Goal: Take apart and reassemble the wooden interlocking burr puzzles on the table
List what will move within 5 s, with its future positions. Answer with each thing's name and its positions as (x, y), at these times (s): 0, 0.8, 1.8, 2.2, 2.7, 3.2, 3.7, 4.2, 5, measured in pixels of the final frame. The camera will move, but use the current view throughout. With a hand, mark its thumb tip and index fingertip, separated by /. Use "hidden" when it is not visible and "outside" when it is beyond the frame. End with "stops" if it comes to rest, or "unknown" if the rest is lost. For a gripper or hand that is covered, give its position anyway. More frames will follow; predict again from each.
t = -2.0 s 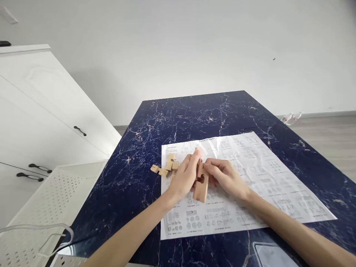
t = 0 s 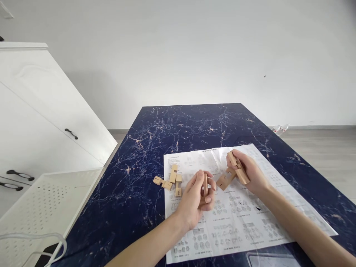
wooden puzzle plank with oval slot: (205, 185) (205, 187) (205, 187) (204, 186) (204, 185) (200, 179) (197, 176) (198, 177) (200, 171)
notched wooden puzzle plank marked 3: (238, 168) (225, 172) (226, 168) (224, 169) (214, 173) stops
left hand: (208, 170)/(212, 179) (205, 168)/(215, 179) (201, 171)/(211, 171) (201, 173)/(206, 170) (197, 170)/(204, 164) (192, 167)/(196, 159) (190, 166)/(192, 155) (191, 167)/(192, 155) (199, 165)/(208, 159)
right hand: (232, 150)/(237, 166) (222, 155)/(222, 170) (227, 151)/(224, 166) (223, 156)/(219, 157) (217, 164)/(213, 167) (214, 166)/(209, 168) (214, 167)/(208, 167) (211, 169)/(206, 170) (214, 167)/(207, 168)

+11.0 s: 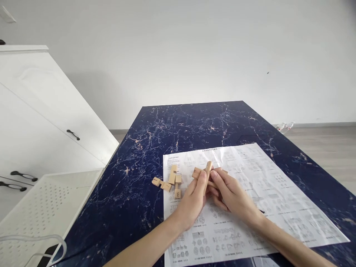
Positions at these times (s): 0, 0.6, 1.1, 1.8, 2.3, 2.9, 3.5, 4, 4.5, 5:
wooden puzzle plank with oval slot: (207, 174) (205, 174) (204, 173) (196, 172) (196, 175) (200, 176) (203, 180) (205, 180) (207, 187) (208, 187)
notched wooden puzzle plank marked 3: (207, 178) (205, 178) (206, 179) (203, 176) (205, 182) (207, 185) (209, 192) (211, 193) (217, 199) (216, 200)
notched wooden puzzle plank marked 1: hidden hidden hidden (219, 185) (223, 183) (223, 178) (227, 165) (227, 164) (220, 176) (223, 176)
left hand: (205, 172)/(217, 164) (202, 167)/(217, 165) (201, 165)/(216, 165) (192, 162)/(207, 163) (192, 162)/(207, 166) (196, 164)/(208, 166) (201, 167)/(213, 170) (204, 167)/(216, 172) (207, 168)/(219, 184) (209, 172)/(216, 187)
right hand: (211, 171)/(214, 189) (210, 171)/(216, 190) (210, 171)/(214, 190) (214, 168)/(216, 172) (217, 192)/(218, 182) (215, 185)/(220, 180) (222, 160)/(225, 168) (225, 161)/(220, 172) (222, 166)/(214, 176) (221, 167)/(212, 177)

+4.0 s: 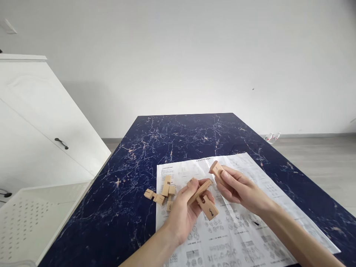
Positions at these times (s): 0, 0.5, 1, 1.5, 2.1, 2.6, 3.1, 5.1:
wooden puzzle plank with oval slot: (200, 192) (202, 199) (204, 199) (206, 201) (210, 204) (211, 199) (206, 200) (203, 186)
notched wooden puzzle plank marked 3: (206, 205) (212, 212) (213, 214) (215, 216) (215, 222) (217, 217) (210, 217) (213, 197)
notched wooden puzzle plank marked 1: (221, 174) (215, 187) (217, 187) (215, 193) (205, 203) (203, 199) (199, 198) (200, 192)
left hand: (199, 178)/(211, 183) (202, 179)/(214, 196) (203, 183)/(211, 199) (203, 184)/(208, 201) (198, 182)/(200, 204) (212, 194)/(204, 201) (203, 194)/(199, 191) (201, 181)/(199, 194)
right hand: (219, 172)/(214, 183) (216, 177)/(209, 187) (215, 177)/(207, 188) (215, 175)/(206, 188) (206, 183)/(198, 188) (206, 181)/(200, 187) (205, 185)/(199, 184) (211, 180)/(205, 188)

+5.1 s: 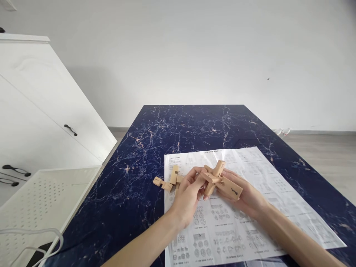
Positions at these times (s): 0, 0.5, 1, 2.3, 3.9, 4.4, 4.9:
wooden puzzle plank with oval slot: (215, 176) (216, 177) (216, 177) (239, 150) (249, 150) stops
notched wooden puzzle plank marked 3: (225, 186) (226, 187) (227, 189) (240, 151) (252, 149) stops
notched wooden puzzle plank marked 1: (210, 181) (210, 182) (211, 183) (237, 151) (248, 151) stops
left hand: (211, 171)/(208, 183) (212, 173)/(206, 184) (210, 172)/(203, 183) (209, 174)/(209, 177) (229, 200)/(232, 206) (232, 204)/(234, 210) (238, 208)/(240, 216)

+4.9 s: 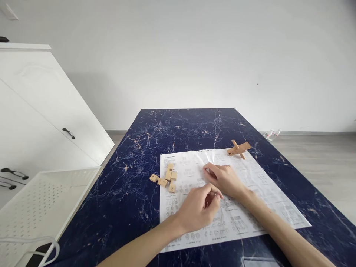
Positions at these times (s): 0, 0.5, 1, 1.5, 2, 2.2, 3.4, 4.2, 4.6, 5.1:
bunch of small pale notched wooden blocks: (166, 177) (166, 177) (166, 177) (166, 177) (169, 178) (168, 178) (178, 179) (182, 184) stops
left hand: (222, 197)/(224, 204) (221, 198)/(224, 204) (220, 196)/(222, 201) (221, 199)/(224, 202) (177, 191)/(170, 176) (176, 195)/(164, 171) (182, 199)/(179, 180) (182, 207)/(177, 183) (182, 207)/(177, 184) (173, 206)/(178, 186)
right hand: (207, 171)/(207, 175) (206, 170)/(206, 174) (207, 169)/(205, 172) (206, 169)/(205, 172) (206, 171)/(206, 173) (208, 172)/(207, 174) (229, 247)/(226, 249) (234, 263)/(229, 260) (234, 259)/(229, 259) (234, 259)/(227, 257)

